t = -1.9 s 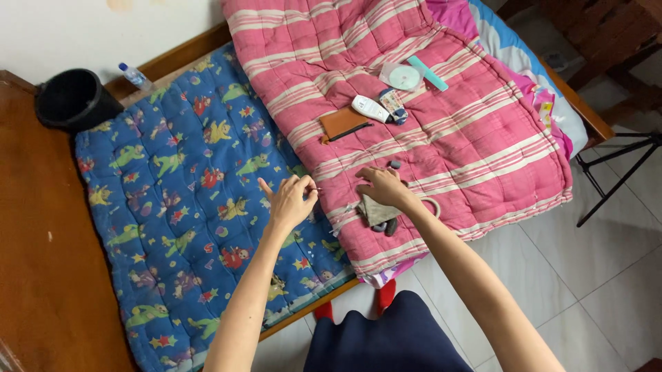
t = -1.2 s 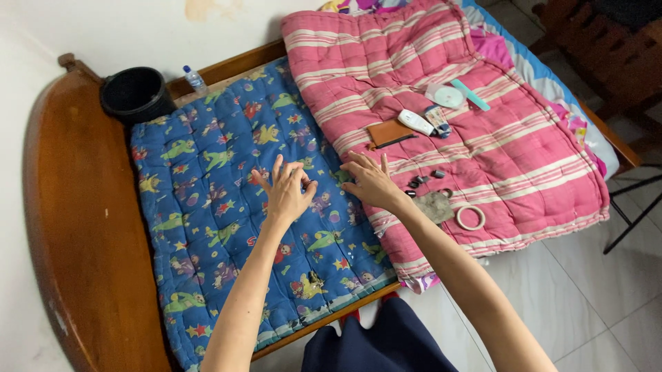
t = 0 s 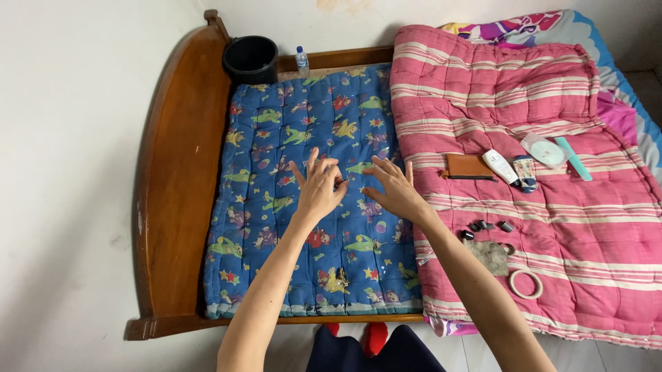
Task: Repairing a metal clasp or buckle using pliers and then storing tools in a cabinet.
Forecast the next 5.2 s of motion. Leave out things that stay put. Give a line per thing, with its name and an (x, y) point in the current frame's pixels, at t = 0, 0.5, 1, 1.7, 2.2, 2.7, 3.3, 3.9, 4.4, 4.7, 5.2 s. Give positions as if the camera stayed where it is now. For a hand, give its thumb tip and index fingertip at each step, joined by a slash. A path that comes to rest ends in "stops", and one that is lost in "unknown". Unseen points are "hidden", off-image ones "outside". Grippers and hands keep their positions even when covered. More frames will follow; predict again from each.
small black cord loop: (340, 182) (329, 176) (332, 191) (409, 249) (485, 365) outside outside outside outside outside outside
left hand: (347, 185)/(337, 187) (328, 181)/(325, 178) (329, 190)/(333, 177) (389, 242)/(403, 226) (457, 339)/(483, 329) outside outside outside outside outside outside
right hand: (363, 192)/(364, 173) (339, 186)/(339, 169) (338, 192)/(340, 188) (415, 257)/(419, 257) outside outside outside outside outside outside outside

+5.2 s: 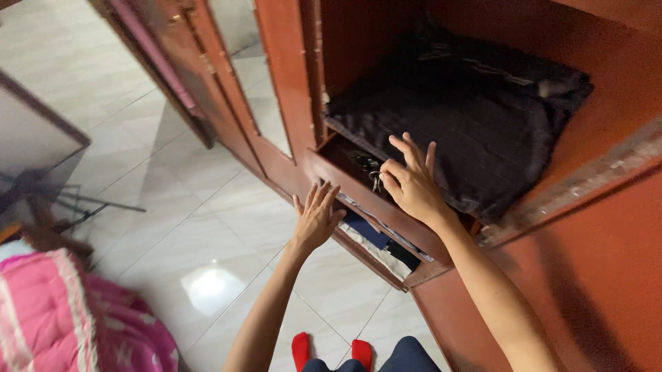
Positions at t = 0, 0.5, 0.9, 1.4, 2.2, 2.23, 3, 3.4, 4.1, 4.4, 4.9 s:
small black cord loop: (380, 184) (370, 163) (346, 151) hidden hidden hidden hidden hidden hidden hidden hidden
left hand: (344, 212)/(336, 186) (343, 185)/(338, 159) (331, 172)/(326, 145) (327, 168)/(324, 140) (325, 167)/(322, 139) (324, 166)/(322, 138) (328, 167)/(327, 142) (331, 167)/(331, 144) (320, 166)/(315, 138) (309, 174)/(299, 150) (280, 208)/(265, 187)
right hand: (382, 175)/(386, 176) (372, 161)/(378, 164) (348, 151)/(352, 154) (348, 147)/(350, 151) (345, 148)/(346, 155) (345, 149)/(347, 156) (350, 162)/(355, 171) (350, 163)/(353, 158) (333, 161)/(338, 144) (324, 167)/(323, 149) (297, 196)/(290, 178)

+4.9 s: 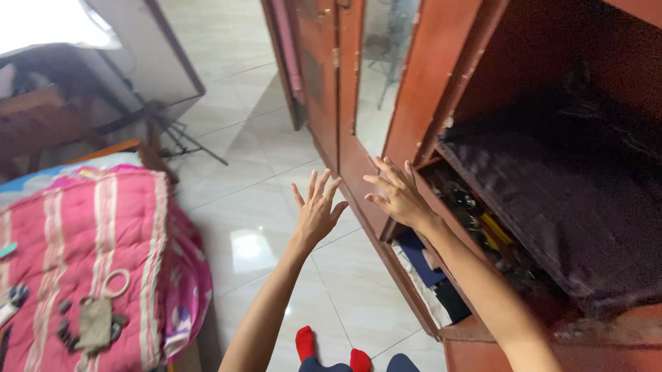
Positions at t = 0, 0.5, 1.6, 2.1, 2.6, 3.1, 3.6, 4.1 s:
left hand: (346, 205)/(339, 180) (301, 229)/(289, 206) (194, 304)/(173, 281) (179, 326)/(156, 304) (165, 350)/(144, 330) outside outside outside
right hand: (367, 199)/(366, 179) (315, 219)/(312, 196) (203, 292)/(196, 268) (185, 313)/(174, 291) (164, 338)/(152, 315) outside/(81, 366) outside outside

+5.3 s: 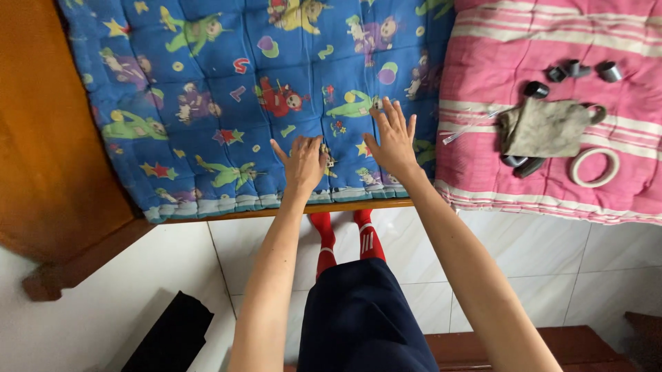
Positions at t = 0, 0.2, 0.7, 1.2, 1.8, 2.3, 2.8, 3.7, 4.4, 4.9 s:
small brass metal fitting: (325, 154) (325, 154) (332, 153) (381, 146) outside hidden hidden outside outside outside
dirty grey-green cloth: (544, 128) (544, 128) (544, 128) (544, 128) (544, 128) (544, 128) (544, 128) (544, 128) (544, 128) (565, 111)
left hand: (323, 156)/(319, 140) (327, 166)/(325, 150) (334, 167)/(330, 154) (372, 141)/(370, 139) (527, 98)/(523, 87) outside outside outside (543, 148)/(543, 118) (593, 111)/(594, 95)
right hand: (365, 136)/(373, 109) (364, 151)/(369, 127) (377, 160)/(383, 141) (417, 161)/(429, 136) (565, 132)/(625, 76) outside outside (640, 138)/(646, 109) (511, 144)/(506, 133) (614, 115)/(627, 99)

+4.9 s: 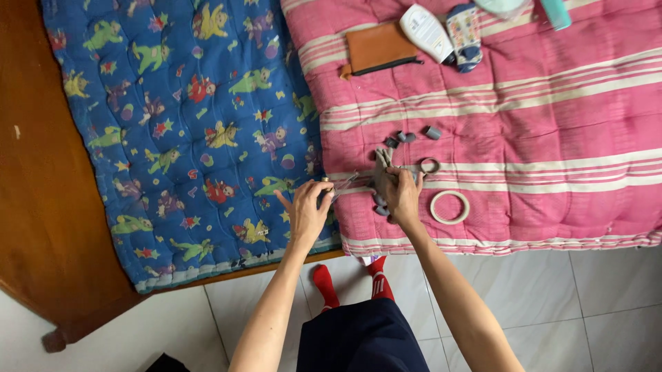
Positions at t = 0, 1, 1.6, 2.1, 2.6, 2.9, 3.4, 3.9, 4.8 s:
small brass metal fitting: (325, 185) (296, 213) (237, 249) (195, 285) (152, 278) (151, 261) (167, 255) (192, 276) (206, 295)
dirty grey-green cloth: (384, 176) (321, 230) (275, 256) (245, 286) (192, 279) (185, 266) (235, 270) (236, 288) (265, 303)
left hand: (331, 195)/(329, 186) (304, 230)/(286, 195) (248, 262)/(229, 239) (193, 284)/(190, 283) (139, 278)/(136, 278) (164, 277)/(135, 262) (172, 270)/(140, 254) (196, 267)/(179, 261) (228, 320)/(192, 294)
right hand: (388, 181)/(391, 170) (301, 231)/(303, 212) (278, 254)/(265, 236) (229, 276)/(220, 266) (189, 302)/(156, 296) (204, 316)/(142, 319) (222, 300)/(214, 289) (211, 305)/(197, 296) (234, 311)/(235, 295)

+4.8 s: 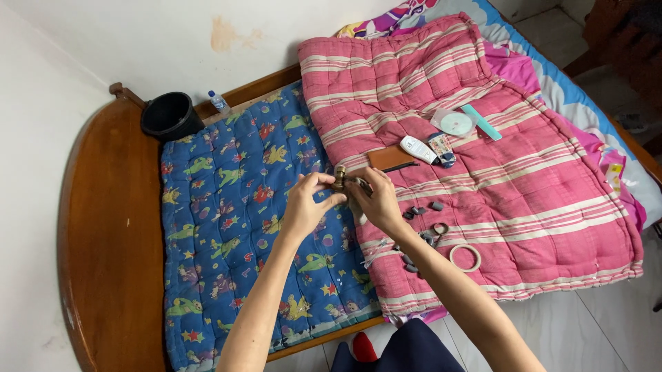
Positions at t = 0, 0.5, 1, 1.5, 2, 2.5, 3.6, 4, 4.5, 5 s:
small brass metal fitting: (339, 179) (334, 178) (337, 179) (332, 177) (326, 174) (326, 172) (332, 177) (338, 180) stops
dirty grey-green cloth: (357, 198) (353, 193) (348, 195) (340, 194) (337, 195) (338, 193) (346, 191) (350, 193) stops
left hand: (345, 197)/(333, 181) (332, 187)/(330, 171) (331, 189)/(331, 177) (329, 188)/(328, 175) (327, 184)/(322, 175) (324, 183)/(322, 168) (338, 188)/(335, 168) (340, 188)/(338, 176) (340, 181)/(329, 174) (335, 181)/(338, 167)
right hand: (349, 186)/(351, 176) (350, 191)/(344, 182) (348, 190)/(343, 184) (343, 188)/(339, 182) (341, 182)/(336, 176) (342, 183)/(330, 176) (351, 181)/(344, 174) (359, 181)/(349, 172) (356, 184)/(352, 175) (358, 184)/(347, 178)

